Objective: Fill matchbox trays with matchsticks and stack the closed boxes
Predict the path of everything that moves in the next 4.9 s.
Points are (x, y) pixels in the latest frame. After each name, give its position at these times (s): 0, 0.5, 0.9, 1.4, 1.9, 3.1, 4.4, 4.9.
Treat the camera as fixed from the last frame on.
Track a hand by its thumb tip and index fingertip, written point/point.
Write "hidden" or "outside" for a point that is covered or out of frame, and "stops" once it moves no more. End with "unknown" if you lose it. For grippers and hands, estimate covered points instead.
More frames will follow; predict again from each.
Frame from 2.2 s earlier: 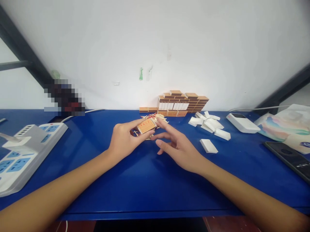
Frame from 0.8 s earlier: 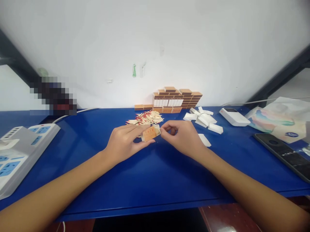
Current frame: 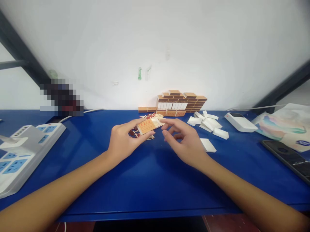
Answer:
orange matchbox: (147, 125) (146, 127) (137, 108) (146, 107) (142, 109) stops
white matchbox tray: (208, 145) (208, 145) (208, 145) (208, 145) (208, 145) (208, 145) (150, 147) (152, 148)
left hand: (153, 133)/(147, 120) (153, 134)/(146, 121) (140, 112)/(135, 106) (150, 108)/(148, 103) (137, 119)/(136, 117) (134, 127)/(134, 125) (148, 157)/(144, 146) (147, 156)/(140, 144)
right hand: (164, 131)/(160, 119) (159, 135)/(163, 114) (160, 137)/(155, 130) (159, 138)/(156, 142) (167, 130)/(163, 131) (182, 116)/(180, 118) (153, 153)/(148, 146) (152, 137)/(155, 137)

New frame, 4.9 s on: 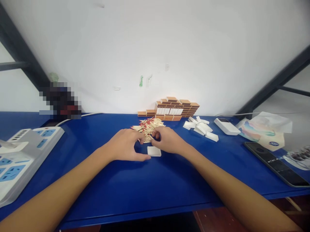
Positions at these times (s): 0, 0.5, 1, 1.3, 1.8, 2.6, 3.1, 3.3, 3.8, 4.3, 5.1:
white matchbox tray: (154, 151) (153, 150) (151, 148) (151, 149) (154, 152) (152, 154) (151, 151) (151, 149) (151, 148) (151, 149) (150, 163)
red-tipped matchstick: hidden (156, 137) (153, 148) (150, 151) hidden hidden hidden hidden hidden hidden hidden
left hand: (149, 159)/(142, 148) (151, 156)/(147, 149) (150, 154)/(143, 149) (150, 154)/(144, 150) (151, 159)/(148, 151) (148, 162)/(144, 152) (147, 158)/(142, 150) (147, 156)/(143, 149) (147, 155)/(144, 148) (147, 155)/(143, 149) (143, 168)/(143, 159)
right hand: (153, 141)/(155, 141) (162, 139)/(162, 141) (160, 150)/(160, 150) (154, 151)/(156, 152) (160, 138)/(161, 139) (153, 143)/(154, 143) (156, 141)/(159, 143) (159, 138)/(162, 140) (159, 142)/(161, 144) (159, 139)/(161, 142) (149, 145)/(150, 144)

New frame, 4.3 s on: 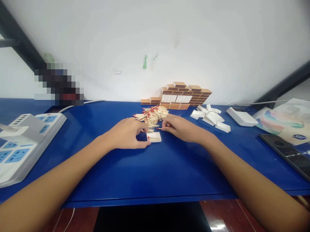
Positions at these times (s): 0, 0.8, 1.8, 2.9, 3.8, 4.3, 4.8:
white matchbox tray: (154, 137) (153, 151) (153, 135) (152, 136) (152, 137) (152, 136) (142, 147)
left hand: (149, 143)/(146, 136) (145, 155)/(145, 146) (149, 141)/(145, 135) (148, 142)/(144, 136) (148, 143)/(145, 136) (147, 142)/(145, 135) (134, 150)/(135, 142)
right hand: (163, 127)/(165, 130) (152, 132)/(154, 131) (158, 133)/(161, 134) (159, 128)/(164, 131) (155, 132)/(159, 134) (157, 131)/(160, 133) (143, 131)/(148, 132)

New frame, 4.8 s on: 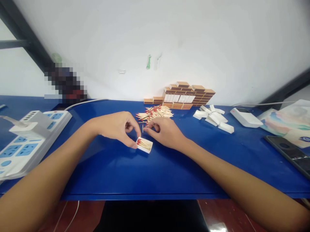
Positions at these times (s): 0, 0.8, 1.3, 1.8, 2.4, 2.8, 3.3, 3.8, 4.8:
white matchbox tray: (144, 145) (146, 136) (134, 133) (150, 136) (153, 136) (158, 139) (158, 136) (158, 137) (155, 134)
red-tipped matchstick: (143, 129) (146, 134) hidden hidden hidden hidden hidden hidden hidden
left hand: (136, 148)/(138, 140) (140, 141)/(140, 134) (125, 136)/(129, 129) (145, 141)/(144, 133) (147, 143)/(145, 136) (153, 145)/(151, 138) (151, 143)/(150, 136) (153, 144)/(150, 137) (150, 139)/(148, 134)
right hand: (146, 130)/(151, 131) (153, 134)/(154, 135) (140, 125)/(137, 127) (152, 130)/(154, 133) (160, 126)/(161, 126) (155, 127)/(155, 125) (154, 126)/(155, 127) (160, 124)/(161, 126) (162, 133)/(162, 135)

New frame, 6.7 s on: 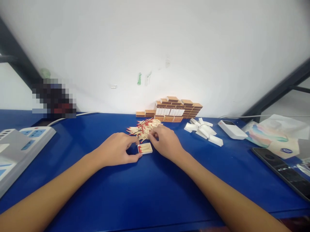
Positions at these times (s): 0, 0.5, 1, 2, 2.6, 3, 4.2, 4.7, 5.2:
white matchbox tray: (145, 148) (143, 145) (145, 148) (150, 154) (151, 153) (147, 146) (146, 145) (146, 146) (153, 162)
left hand: (140, 154)/(137, 150) (137, 151)/(135, 146) (140, 154)/(139, 148) (144, 159)/(142, 154) (145, 158)/(142, 153) (142, 151)/(140, 146) (141, 151)/(140, 145) (141, 152)/(139, 146) (145, 166)/(144, 159)
right hand: (151, 135)/(153, 140) (151, 143)/(151, 144) (150, 148)/(150, 149) (146, 145)/(146, 150) (143, 148)/(148, 150) (146, 140)/(149, 140) (149, 144)/(149, 145) (149, 147)/(151, 148) (149, 141)/(146, 139)

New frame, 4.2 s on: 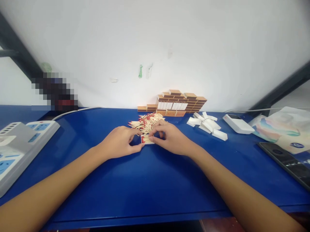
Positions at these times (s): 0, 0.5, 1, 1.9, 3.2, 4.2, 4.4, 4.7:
white matchbox tray: (148, 139) (148, 140) (154, 155) (148, 140) (150, 146) (148, 141) stops
left hand: (142, 144)/(141, 139) (142, 145)/(141, 140) (147, 159)/(146, 153) (142, 145)/(141, 140) (144, 152)/(142, 146) (142, 148)/(141, 142) stops
right hand: (151, 138)/(151, 139) (151, 140)/(153, 142) (150, 135)/(148, 133) (153, 138)/(154, 138) (150, 135)/(152, 137) (154, 138)/(157, 141) stops

